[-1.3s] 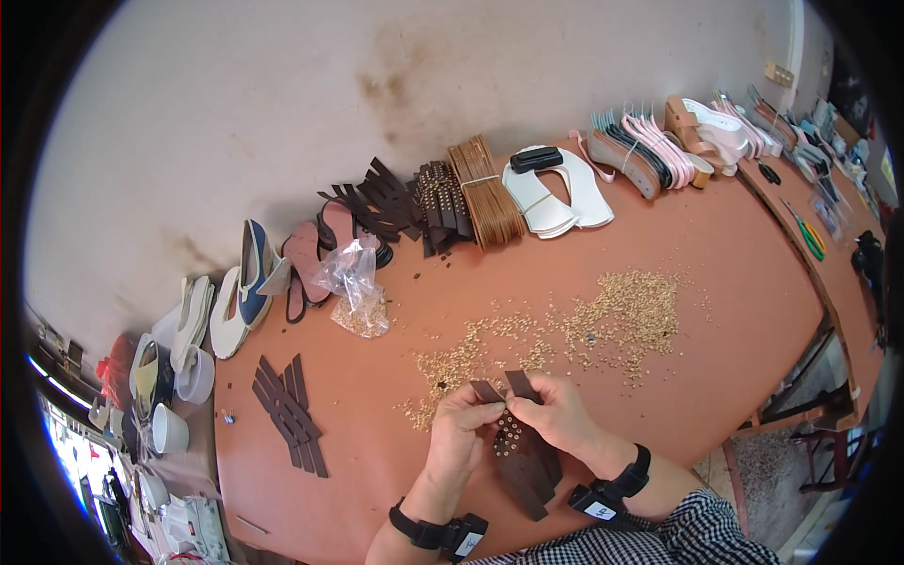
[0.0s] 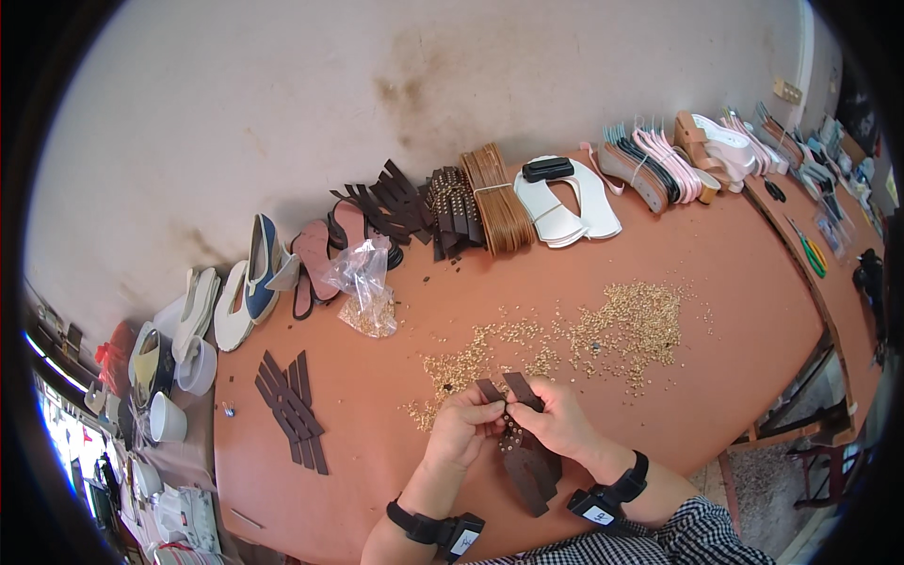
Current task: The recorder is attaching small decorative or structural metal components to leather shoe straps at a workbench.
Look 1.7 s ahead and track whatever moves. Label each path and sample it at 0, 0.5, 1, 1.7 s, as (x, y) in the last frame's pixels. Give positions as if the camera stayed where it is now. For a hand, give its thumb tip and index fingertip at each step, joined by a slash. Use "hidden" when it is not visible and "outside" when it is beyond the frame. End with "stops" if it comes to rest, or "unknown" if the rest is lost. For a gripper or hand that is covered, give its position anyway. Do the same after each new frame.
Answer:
left hand: (496, 403)/(504, 396) (500, 402)/(503, 393) (498, 401)/(496, 394) (430, 409)/(422, 401)

